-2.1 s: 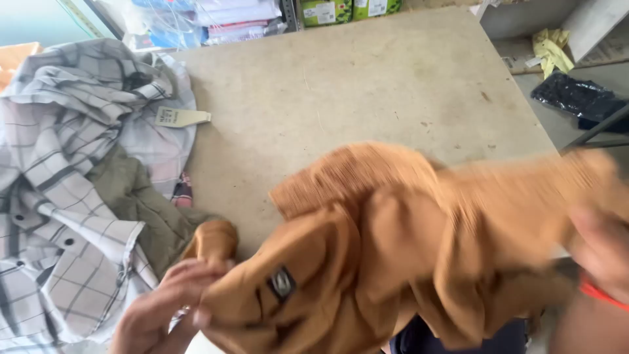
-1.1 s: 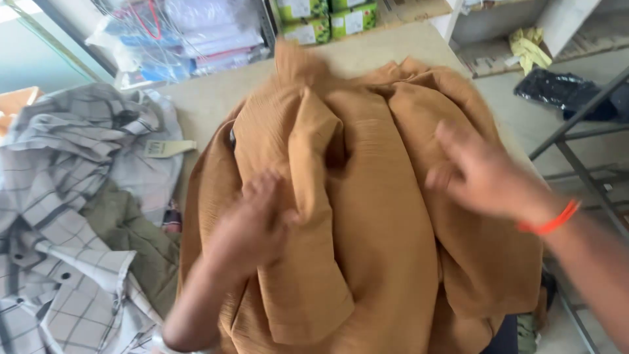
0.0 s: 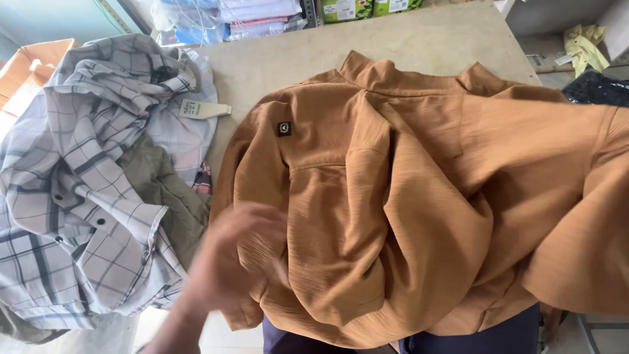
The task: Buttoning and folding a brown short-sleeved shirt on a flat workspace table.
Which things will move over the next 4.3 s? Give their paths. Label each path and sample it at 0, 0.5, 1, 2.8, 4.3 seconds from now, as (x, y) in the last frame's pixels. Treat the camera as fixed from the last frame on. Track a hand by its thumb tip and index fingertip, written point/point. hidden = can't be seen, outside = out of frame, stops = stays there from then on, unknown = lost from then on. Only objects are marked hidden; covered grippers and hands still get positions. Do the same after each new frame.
brown short-sleeved shirt: hidden (395, 206) (388, 235) outside (371, 199)
left hand: (289, 271)/(299, 244) (149, 198)/(152, 186) (299, 259)/(296, 221) unknown

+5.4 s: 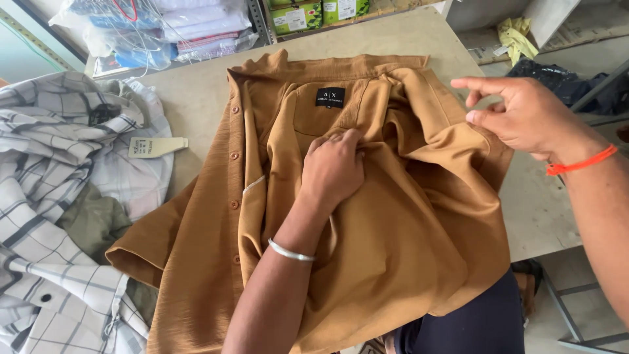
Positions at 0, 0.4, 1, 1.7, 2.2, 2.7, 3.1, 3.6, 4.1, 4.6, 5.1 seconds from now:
brown short-sleeved shirt: (339, 211) (337, 227) (322, 238) (284, 214) (282, 216) (293, 208) (299, 214) (368, 230) (369, 236) stops
left hand: (360, 154)/(360, 136) (597, 338)/(516, 255) (455, 236)/(433, 233) (321, 330)/(296, 287) (276, 353)/(250, 324) (247, 299)/(213, 284) (289, 308)/(278, 288) (402, 345)/(401, 324) (260, 178)/(234, 183) (326, 183)/(329, 164) (344, 175)/(328, 169)
right hand: (469, 114)/(453, 88) (488, 105)/(490, 86) (337, 162)/(336, 168) (394, 83)/(400, 47) (410, 78)/(425, 60) (392, 93)/(401, 64) (324, 81)/(328, 43) (357, 162)/(348, 127) (363, 144)/(385, 141) (367, 137)/(380, 138) (368, 132)/(376, 137)

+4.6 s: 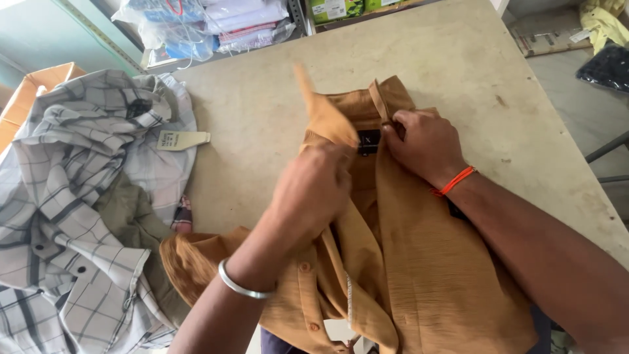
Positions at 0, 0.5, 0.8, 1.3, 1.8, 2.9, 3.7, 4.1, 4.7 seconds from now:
brown short-sleeved shirt: (374, 231) (377, 231) (375, 237) (372, 236) (366, 228) (366, 221) stops
left hand: (339, 171)/(344, 152) (358, 164)/(342, 158) (343, 172)/(338, 167) (352, 161)/(346, 154) (349, 177)/(340, 167) (341, 173)/(342, 170) (346, 169)/(344, 165) (343, 168)/(340, 167) (349, 165)/(346, 168)
right hand: (385, 127)/(399, 128) (386, 121)/(394, 128) (366, 162)/(397, 164) (371, 170)/(392, 167) (371, 152)/(378, 153) (362, 183)/(384, 169) (369, 174)/(385, 169) (371, 169)/(385, 168) (368, 161)/(369, 162)

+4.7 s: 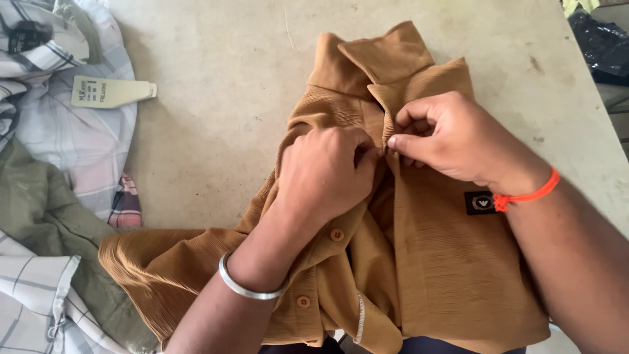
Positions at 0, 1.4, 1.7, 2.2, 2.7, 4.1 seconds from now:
left hand: (368, 147)/(361, 148) (370, 143)/(367, 145) (366, 140)/(367, 138) (379, 144)/(371, 142) (373, 147)/(369, 140) (375, 126)/(369, 112)
right hand: (391, 141)/(389, 141) (392, 141)/(385, 145) (395, 148)/(380, 140) (385, 148)/(379, 138) (386, 152)/(376, 138) (384, 156)/(393, 123)

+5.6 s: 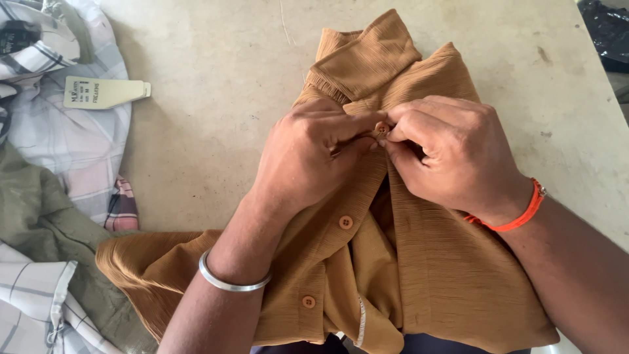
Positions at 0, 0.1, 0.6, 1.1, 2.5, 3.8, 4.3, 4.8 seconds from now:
brown short-sleeved shirt: (381, 208) (381, 209) (383, 215) (376, 225) (366, 169) (367, 172) stops
left hand: (369, 143)/(374, 129) (365, 146)/(371, 137) (364, 148)/(362, 146) (343, 194)/(348, 128) (344, 138)/(332, 125) (341, 128)/(344, 122) (349, 130)/(350, 126) (348, 133)/(350, 128)
right hand: (391, 134)/(401, 138) (391, 136)/(398, 139) (387, 139)/(398, 138) (400, 180)/(430, 153) (371, 121)/(383, 117) (383, 110)/(379, 104) (367, 130)/(364, 120) (366, 130)/(364, 119)

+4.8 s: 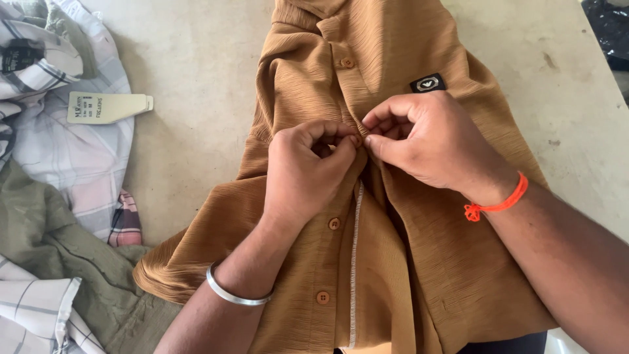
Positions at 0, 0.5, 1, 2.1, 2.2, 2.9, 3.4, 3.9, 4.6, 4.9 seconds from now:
right hand: (367, 139)/(365, 127) (367, 137)/(359, 129) (383, 133)/(363, 136) (369, 137)/(364, 126) (369, 136)/(364, 125) (366, 136)/(360, 127) (360, 146)/(357, 128) (372, 132)/(366, 124) (374, 128)/(373, 121) (377, 126)/(374, 117)

